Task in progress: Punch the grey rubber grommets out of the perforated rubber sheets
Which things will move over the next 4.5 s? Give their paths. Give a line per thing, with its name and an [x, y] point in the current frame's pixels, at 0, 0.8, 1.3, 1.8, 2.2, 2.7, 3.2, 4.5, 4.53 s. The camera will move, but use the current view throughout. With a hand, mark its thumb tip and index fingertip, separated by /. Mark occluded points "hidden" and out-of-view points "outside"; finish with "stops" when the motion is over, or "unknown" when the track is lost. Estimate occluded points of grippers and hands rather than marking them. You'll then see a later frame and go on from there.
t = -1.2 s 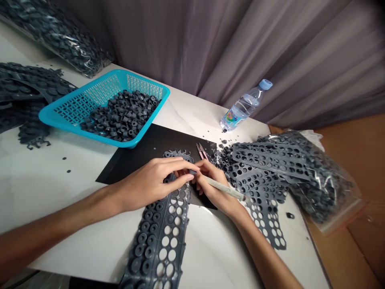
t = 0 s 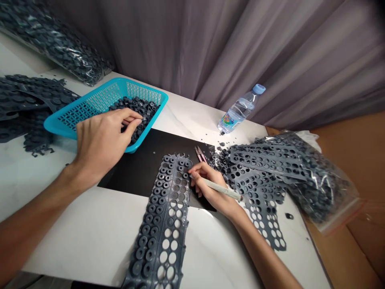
white craft knife: [217, 187] [217, 187] [195, 199] [190, 200] stops
pink thread snips: [201, 156] [201, 156] [201, 156] [201, 158] [209, 158] [198, 165] [197, 167] [206, 162] [205, 161]
left hand: [143, 120]/[140, 120] [166, 137]/[169, 133] [188, 169]/[193, 162] [190, 170]/[196, 164] [187, 168]/[194, 161] [182, 163]/[191, 153] [184, 166]/[192, 152] [184, 164]/[189, 154] [184, 164]/[189, 155]
right hand: [193, 172]/[191, 175] [193, 170]/[193, 175] [196, 177]/[184, 168] [204, 164]/[202, 157] [219, 163]/[212, 160] [199, 171]/[195, 162] [199, 172]/[192, 162] [202, 163]/[204, 160] [199, 164]/[203, 160]

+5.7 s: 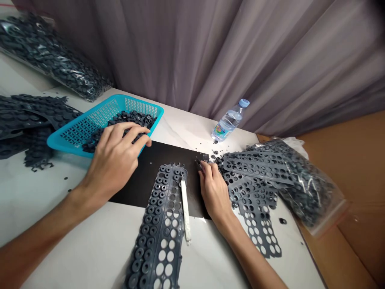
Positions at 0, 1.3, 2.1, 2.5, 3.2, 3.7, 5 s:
perforated grey rubber sheet: [162, 226] [159, 234] [161, 234] [162, 231] [161, 231] [161, 231] [165, 226]
white craft knife: [185, 210] [192, 211] [219, 207] [209, 200] [207, 197] [206, 198] [207, 204]
left hand: [133, 145]/[150, 144] [179, 193]/[185, 174] [178, 184]/[180, 179] [177, 178]/[180, 174] [178, 176]/[179, 175] [176, 177]/[182, 177] [178, 181]/[183, 169]
right hand: [203, 173]/[199, 162] [191, 190]/[186, 173] [201, 174]/[192, 180] [189, 179]/[183, 178] [187, 183]/[185, 185] [186, 183]/[184, 185] [189, 179]/[187, 180]

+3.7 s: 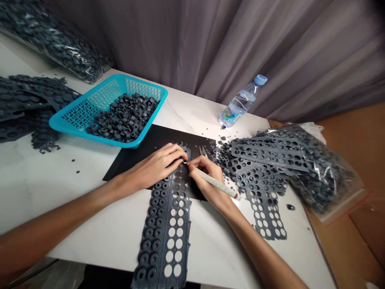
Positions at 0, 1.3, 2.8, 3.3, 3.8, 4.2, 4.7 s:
perforated grey rubber sheet: [168, 212] [172, 207] [179, 173] [178, 163] [176, 154] [189, 184] [180, 185]
white craft knife: [214, 182] [214, 188] [196, 186] [204, 184] [213, 182] [222, 180] [211, 168]
left hand: [182, 161]/[189, 161] [184, 166]/[190, 154] [170, 154]/[175, 144] unknown

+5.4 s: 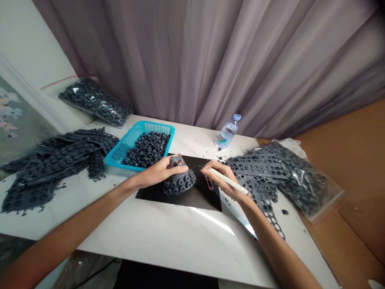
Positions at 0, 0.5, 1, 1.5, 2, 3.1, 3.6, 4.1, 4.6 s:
perforated grey rubber sheet: [179, 179] [187, 178] [187, 169] [182, 173] [185, 173] [182, 165] stops
white craft knife: [227, 181] [229, 162] [205, 141] [219, 162] [223, 203] [220, 201] [218, 200] [216, 202] [220, 201]
left hand: [189, 166]/[186, 168] [183, 173]/[187, 167] [188, 173]/[190, 166] [183, 179]/[181, 165] [187, 170]/[185, 156] [189, 193]/[195, 188] [190, 190]/[195, 188] [192, 176]/[192, 177] [193, 183]/[199, 184]
right hand: [204, 171]/[203, 174] [200, 153]/[200, 158] [191, 132]/[194, 137] [204, 149]/[201, 148] [202, 190]/[202, 193] [200, 189]/[199, 193] [198, 189]/[198, 192] [199, 192]/[198, 195] [201, 186]/[201, 190]

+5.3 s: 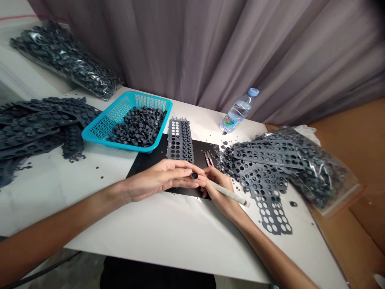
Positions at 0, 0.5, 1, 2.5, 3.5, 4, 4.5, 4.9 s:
white craft knife: [225, 192] [224, 192] [224, 192] [251, 183] [220, 192] stops
left hand: [194, 170]/[205, 173] [195, 173]/[207, 175] [197, 183]/[208, 177] [187, 170]/[186, 171] [187, 178]/[188, 176] [185, 161]/[187, 166] [187, 178]/[190, 178] [188, 177]/[189, 178]
right hand: [200, 176]/[200, 179] [200, 176]/[200, 179] [200, 177]/[200, 180] [241, 163]/[239, 164] [196, 180]/[198, 182] [195, 182]/[198, 187] stops

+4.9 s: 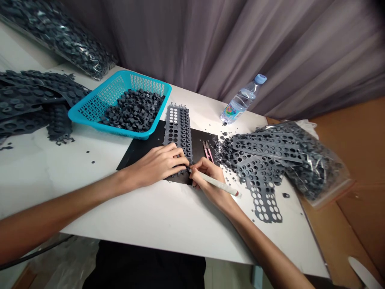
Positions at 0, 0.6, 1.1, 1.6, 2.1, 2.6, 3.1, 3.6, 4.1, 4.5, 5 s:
white craft knife: [217, 183] [226, 180] [224, 180] [222, 180] stops
grey rubber grommet: [188, 168] [193, 162] [194, 163] [195, 163] [195, 165] [197, 166] [196, 167] [196, 169] [193, 165] [194, 167] [172, 124]
left hand: [186, 166]/[186, 167] [190, 160]/[195, 158] [192, 159]/[205, 160] [193, 161]/[206, 159] [194, 165]/[206, 159] [195, 170]/[205, 161] [196, 170]/[205, 164] [195, 171]/[204, 165] [194, 166]/[200, 164] [193, 160]/[198, 164] [169, 127]/[174, 125]
right hand: [192, 169]/[194, 174] [203, 161]/[203, 167] [200, 162]/[202, 167] [198, 163]/[201, 168] stops

